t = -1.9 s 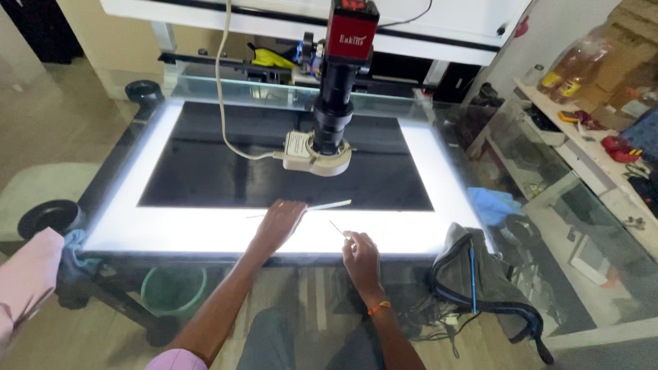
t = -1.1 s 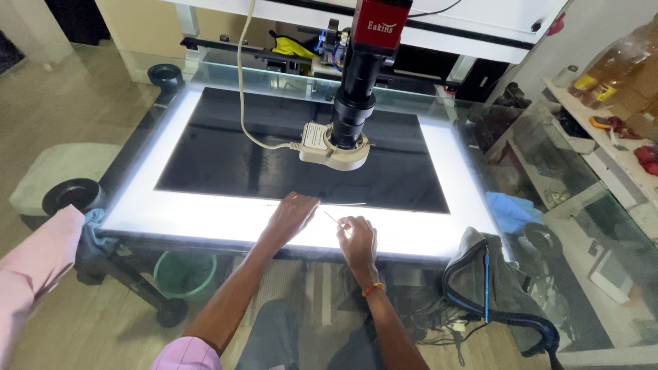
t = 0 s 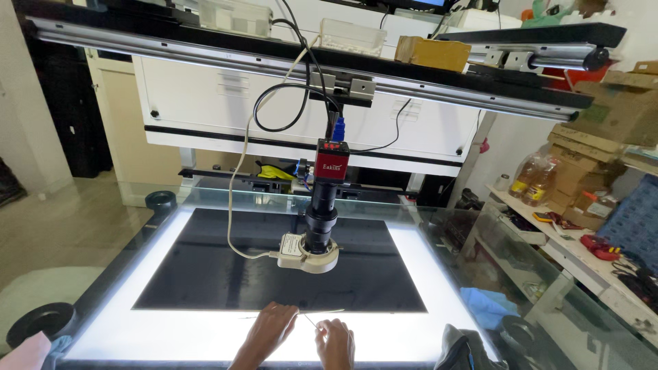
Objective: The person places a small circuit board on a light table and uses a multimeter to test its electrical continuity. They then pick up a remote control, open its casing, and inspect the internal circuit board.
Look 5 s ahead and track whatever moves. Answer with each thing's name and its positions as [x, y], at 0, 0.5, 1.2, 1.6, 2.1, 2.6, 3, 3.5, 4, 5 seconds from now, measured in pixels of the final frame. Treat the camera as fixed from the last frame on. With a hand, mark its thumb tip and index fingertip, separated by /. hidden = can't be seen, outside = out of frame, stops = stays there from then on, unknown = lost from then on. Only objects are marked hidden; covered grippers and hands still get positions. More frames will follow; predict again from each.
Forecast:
long narrow circuit board with yellow flex tab: [295, 313] [302, 293] [300, 299] [298, 306] [294, 304] [293, 295] [292, 284] [291, 280] [288, 272] [288, 272]
thin wooden swab stick: [311, 322] [318, 301] [318, 306] [316, 313] [313, 311] [310, 301] [308, 290] [306, 286] [303, 278] [338, 266]
left hand: [295, 319]/[295, 315] [302, 298]/[302, 295] [301, 304]/[301, 299] [298, 311]/[298, 306] [294, 309]/[294, 305] [293, 301]/[293, 297] [292, 289]/[292, 285] [290, 285]/[291, 280] [288, 276]/[289, 273] [296, 276]/[292, 269]
right hand: [319, 329]/[320, 327] [325, 307]/[327, 305] [324, 312]/[326, 312] [322, 320]/[324, 320] [319, 317]/[322, 316] [317, 308]/[319, 308] [315, 296]/[318, 297] [312, 292]/[315, 293] [308, 285]/[312, 285] [344, 269]/[349, 267]

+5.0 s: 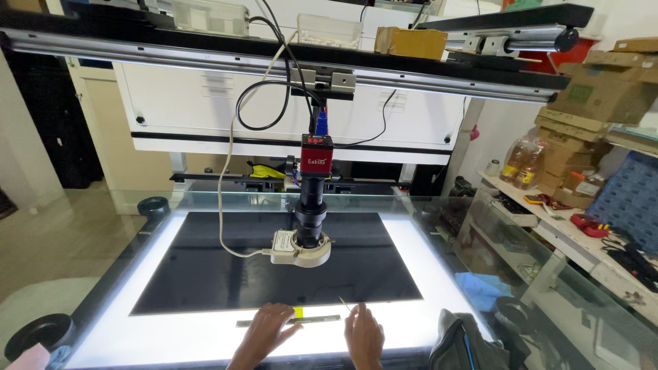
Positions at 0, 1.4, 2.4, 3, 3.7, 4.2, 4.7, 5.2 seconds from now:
long narrow circuit board with yellow flex tab: [289, 321] [295, 352] stops
thin wooden swab stick: [347, 306] [333, 332] [329, 339] outside outside outside outside outside
left hand: [298, 326]/[293, 316] [264, 333]/[241, 317] [259, 343]/[235, 325] outside outside outside outside outside
right hand: [355, 310]/[359, 307] [345, 335]/[349, 323] [343, 344]/[346, 333] outside outside outside outside outside

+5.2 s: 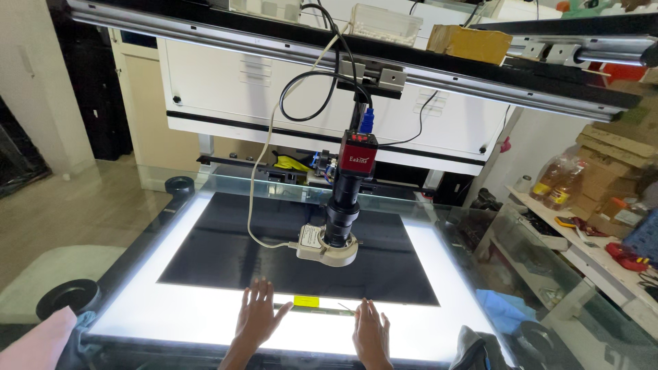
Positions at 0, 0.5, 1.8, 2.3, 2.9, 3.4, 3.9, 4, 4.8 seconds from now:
long narrow circuit board with yellow flex tab: [305, 309] [305, 309] [290, 360] [300, 360] [286, 337] [285, 341] [281, 351] [282, 353] [283, 358]
thin wooden swab stick: [347, 308] [348, 325] [336, 360] [338, 353] [321, 332] [317, 337] [315, 348] [316, 350] [321, 352]
left hand: [290, 303]/[267, 283] [288, 326]/[262, 299] outside/[281, 358] outside/[291, 368] [277, 357]/[273, 344] [272, 356]/[270, 336] [269, 365]/[266, 344] [268, 364]/[266, 349] [258, 362]/[267, 352]
right hand: [358, 313]/[364, 302] [359, 332]/[365, 320] [352, 364]/[350, 359] [354, 356]/[352, 351] [335, 334]/[333, 328] [331, 341]/[327, 334] [329, 349]/[326, 344] [330, 351]/[326, 344] [334, 359]/[331, 352]

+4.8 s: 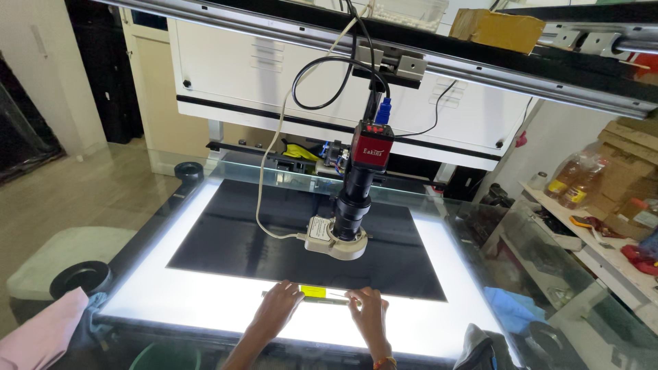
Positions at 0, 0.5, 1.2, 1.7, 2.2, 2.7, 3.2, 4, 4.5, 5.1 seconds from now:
long narrow circuit board with yellow flex tab: [311, 299] [312, 296] [322, 311] [328, 315] [325, 309] [322, 302] stops
thin wooden swab stick: [340, 295] [341, 293] [364, 300] [358, 308] [351, 303] [346, 298] [345, 296] [341, 300] stops
left hand: [292, 302]/[299, 296] [297, 299]/[300, 292] [312, 315]/[312, 305] [319, 318]/[317, 303] [316, 312]/[315, 303] [313, 305]/[312, 297] stops
right hand: [350, 299]/[347, 295] [350, 297]/[347, 292] [376, 307]/[373, 304] [371, 314]/[368, 308] [362, 306]/[359, 303] [357, 297]/[354, 297] stops

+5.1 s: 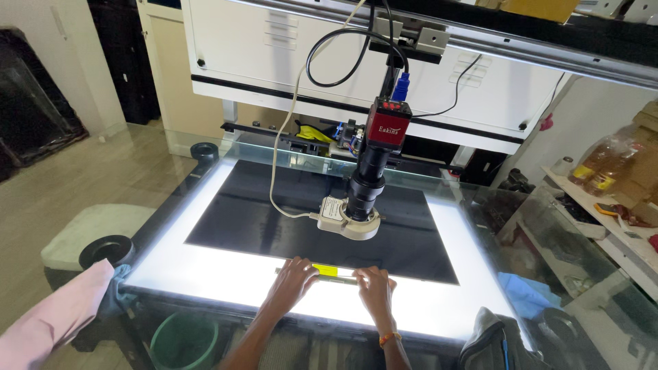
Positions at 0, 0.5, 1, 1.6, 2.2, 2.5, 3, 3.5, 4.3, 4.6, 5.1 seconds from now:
long narrow circuit board with yellow flex tab: [324, 277] [326, 283] [327, 285] [331, 288] [332, 281] [330, 276] [328, 274] [326, 270] [339, 296] stops
thin wooden swab stick: [347, 275] [372, 268] [385, 261] [359, 276] [358, 274] [352, 270] [351, 265] [355, 255] [411, 272] [415, 279] [449, 304]
left hand: [315, 280]/[314, 272] [318, 287]/[317, 276] [323, 292]/[324, 284] [328, 294]/[330, 287] [329, 285]/[331, 278] [325, 280]/[327, 273] [323, 277]/[325, 270] [321, 270]/[322, 264] [324, 273]/[306, 260] [327, 280]/[307, 263] [342, 308]/[321, 287]
right hand: [358, 276]/[355, 275] [382, 277]/[381, 272] [386, 276]/[383, 267] [367, 280]/[367, 277] [365, 275]/[365, 271] [361, 270]/[361, 267] [358, 265]/[358, 262] [365, 256]/[365, 254] [405, 284]/[404, 277] [404, 294]/[406, 283] [436, 321]/[439, 308]

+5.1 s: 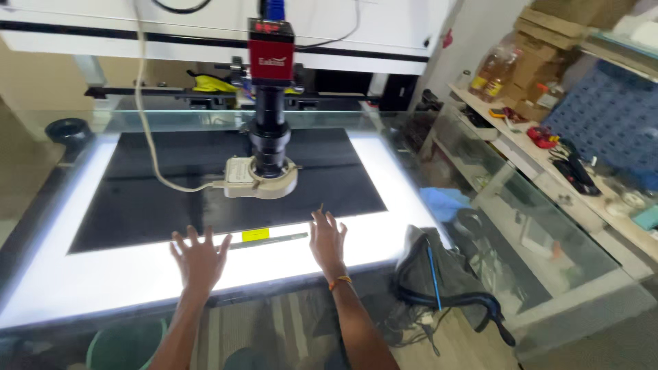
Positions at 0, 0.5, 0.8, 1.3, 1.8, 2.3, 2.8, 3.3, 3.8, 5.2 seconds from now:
long narrow circuit board with yellow flex tab: [257, 243] [288, 280] [293, 285] [291, 287] [288, 290] [283, 284] [287, 284] [288, 284] [287, 289] [307, 299]
thin wooden swab stick: [322, 209] [366, 275] [364, 282] [356, 275] [352, 275] [347, 260] [352, 258] [350, 258] [347, 259] [362, 265]
left hand: [229, 238]/[207, 227] [302, 322]/[291, 305] [293, 316]/[287, 305] [285, 314]/[277, 303] [281, 316]/[272, 304] [274, 301]/[268, 290] [278, 297]/[270, 287] [276, 297]/[269, 286] [277, 296]/[273, 291] [316, 221]/[287, 237]
right hand: [312, 224]/[315, 214] [357, 298]/[358, 287] [353, 306]/[354, 298] [344, 302]/[346, 293] [343, 301]/[343, 291] [341, 283]/[339, 278] [344, 280]/[344, 278] [343, 278]/[344, 277] [342, 281]/[340, 277] [357, 283]/[356, 282]

